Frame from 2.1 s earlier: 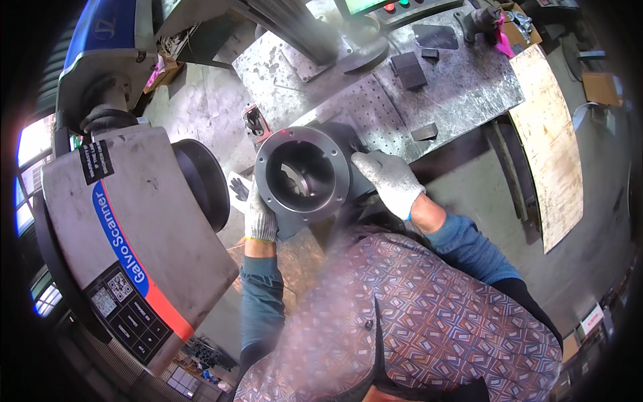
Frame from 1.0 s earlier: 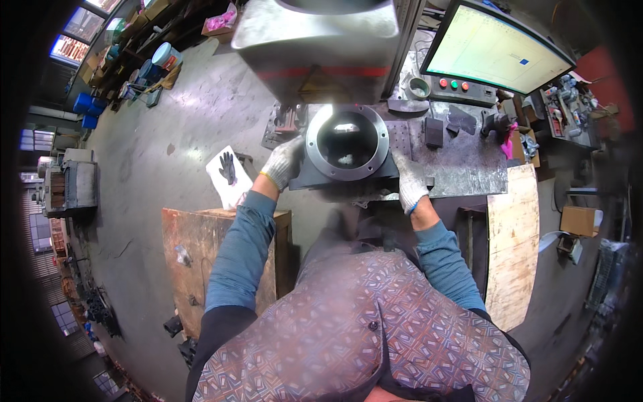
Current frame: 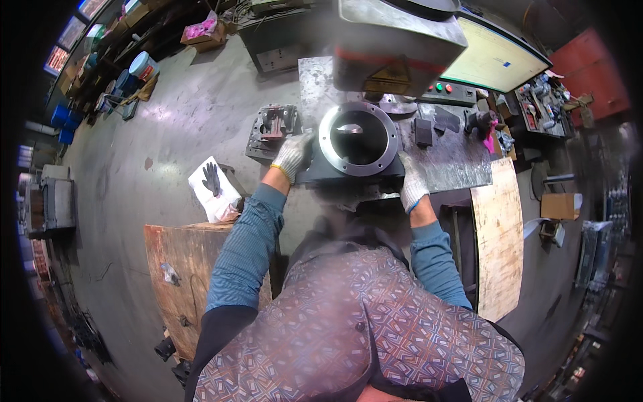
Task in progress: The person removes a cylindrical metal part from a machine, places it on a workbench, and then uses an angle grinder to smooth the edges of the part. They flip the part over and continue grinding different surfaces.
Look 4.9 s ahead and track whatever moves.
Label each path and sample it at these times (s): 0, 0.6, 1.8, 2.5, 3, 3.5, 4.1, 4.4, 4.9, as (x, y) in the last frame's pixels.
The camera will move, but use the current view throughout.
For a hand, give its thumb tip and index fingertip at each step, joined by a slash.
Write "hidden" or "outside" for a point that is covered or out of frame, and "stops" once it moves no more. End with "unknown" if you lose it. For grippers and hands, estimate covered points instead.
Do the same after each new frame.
left hand: (313, 145)/(314, 137) (237, 191)/(250, 191) (345, 323)/(340, 323) (354, 331)/(361, 335) (378, 327)/(389, 331) (378, 324)/(389, 330) (383, 322)/(389, 324) (386, 321)/(387, 323) (397, 320)/(387, 320)
right hand: (401, 153)/(391, 156) (425, 155)/(425, 149) (445, 248)/(444, 247) (423, 229)/(421, 225) (436, 210)/(437, 213) (431, 213)/(430, 211) stops

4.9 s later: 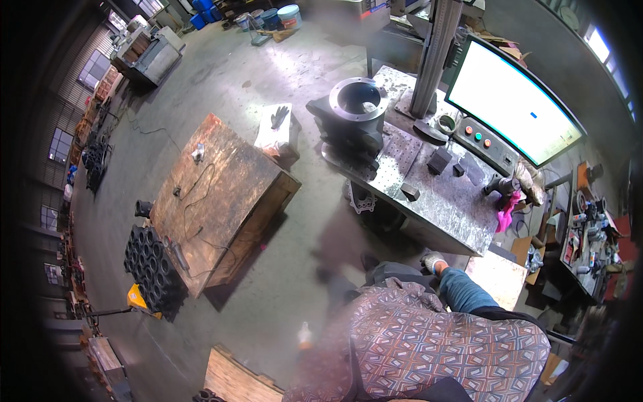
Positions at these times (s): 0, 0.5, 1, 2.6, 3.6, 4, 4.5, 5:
dark cast metal housing with round flange: hidden hidden hidden (156, 307) (156, 307) (163, 307) (160, 307) (159, 326)
left hand: (313, 323)/(307, 318) (318, 332)/(306, 318) (314, 316)/(311, 316) (239, 374)/(244, 372) (148, 312)/(147, 311) (157, 307)/(158, 306) (157, 308)/(158, 308) (153, 325)/(154, 326)
right hand: (419, 261)/(418, 261) (419, 262)/(419, 262) (424, 262)/(426, 262) (218, 277)/(219, 274) (165, 308)/(170, 310) (173, 309)/(175, 309) (167, 308)/(168, 309) (167, 329)/(171, 333)

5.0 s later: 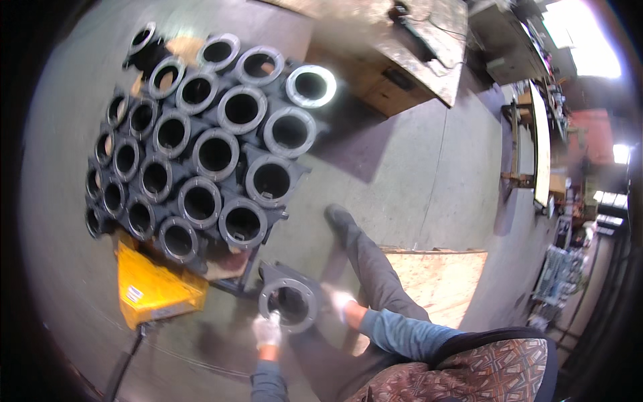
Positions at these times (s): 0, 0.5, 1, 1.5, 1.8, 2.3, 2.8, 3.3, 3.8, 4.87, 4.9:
dark cast metal housing with round flange: (291, 299) (430, 210) (504, 72) (482, 14) outside (460, 2) (461, 4) outside outside outside outside
left hand: (277, 311)/(273, 315) (415, 219)/(397, 226) (498, 71)/(487, 72) (479, 13)/(474, 17) outside/(452, 2) outside outside/(461, 3) (455, 3)/(448, 5) (439, 3)/(439, 8) outside outside
right hand: (323, 283)/(322, 290) (468, 200)/(450, 212) (524, 90)/(517, 94) (493, 19)/(487, 22) (472, 1)/(466, 6) outside outside outside outside outside outside

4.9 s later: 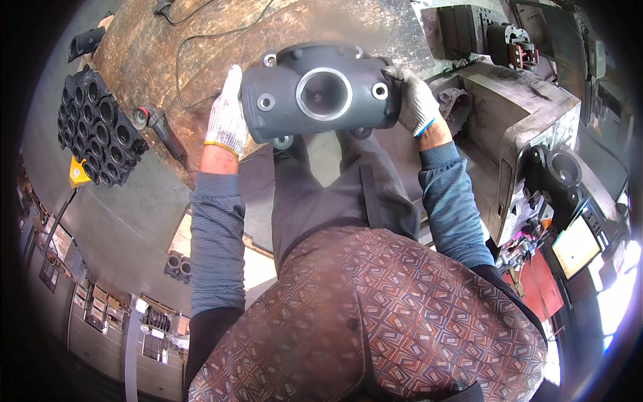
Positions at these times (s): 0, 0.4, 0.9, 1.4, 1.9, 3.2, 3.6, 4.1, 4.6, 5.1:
dark cast metal housing with round flange: (320, 94) (318, 103) (316, 104) (320, 105) (315, 108) (305, 80) (308, 81) (310, 80) (298, 59) (302, 83)
left hand: (232, 69)/(256, 75) (237, 102)/(231, 83) (238, 113)/(229, 85) (247, 96)/(253, 90) (254, 105)/(248, 90) (242, 70)/(258, 74) (244, 59)/(259, 68) (250, 57)/(267, 65) (220, 72)/(240, 71) (230, 94)/(240, 93)
right hand: (392, 69)/(378, 69) (390, 92)/(380, 87) (378, 98)/(370, 95) (370, 100)/(364, 96) (374, 97)/(365, 95) (361, 69)/(352, 70) (366, 56)/(363, 57) (363, 48)/(352, 56) (371, 59)/(359, 54) (384, 62)/(354, 70)

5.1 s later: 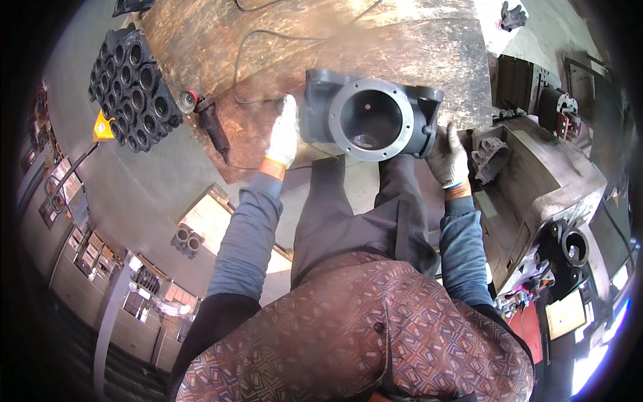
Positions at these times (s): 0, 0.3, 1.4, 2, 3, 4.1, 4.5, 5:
dark cast metal housing with round flange: (371, 117) (365, 131) (374, 141) (379, 125) (375, 152) (413, 160) (420, 151) (431, 139)
left hand: (293, 104)/(301, 104) (299, 92)/(317, 100) (307, 151)/(303, 132) (297, 110)/(313, 112) (291, 147)/(297, 137) (336, 147)/(341, 142) (336, 132)/(348, 130) (352, 119)/(359, 120)
right hand: (455, 121)/(424, 118) (435, 110)/(413, 114) (431, 164)/(420, 157) (436, 148)/(426, 141) (434, 171)/(422, 160) (468, 182)/(456, 172) (475, 173)/(463, 164) (483, 163)/(473, 154)

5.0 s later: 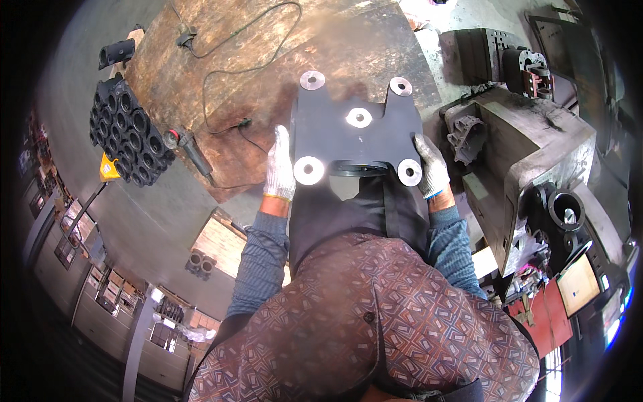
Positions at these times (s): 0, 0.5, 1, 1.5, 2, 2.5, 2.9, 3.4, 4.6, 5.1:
dark cast metal housing with round flange: (357, 129) (360, 130) (358, 124) (340, 114) (336, 135) (242, 231) (186, 270) (151, 270) (87, 233) (64, 202)
left hand: (277, 129)/(293, 128) (283, 127)/(299, 127) (283, 124)/(297, 124) (282, 116)/(287, 111) (272, 152)/(282, 138) (228, 246)/(241, 240) (190, 282)/(194, 272) (162, 282)/(163, 274) (91, 241)/(91, 236) (67, 210)/(66, 206)
right hand: (419, 138)/(410, 133) (420, 139)/(411, 134) (416, 129)/(407, 125) (398, 112)/(390, 107) (387, 117)/(380, 114) (246, 219)/(251, 211) (171, 258)/(178, 255) (134, 261)/(138, 259) (81, 228)/(83, 226) (60, 194)/(63, 194)

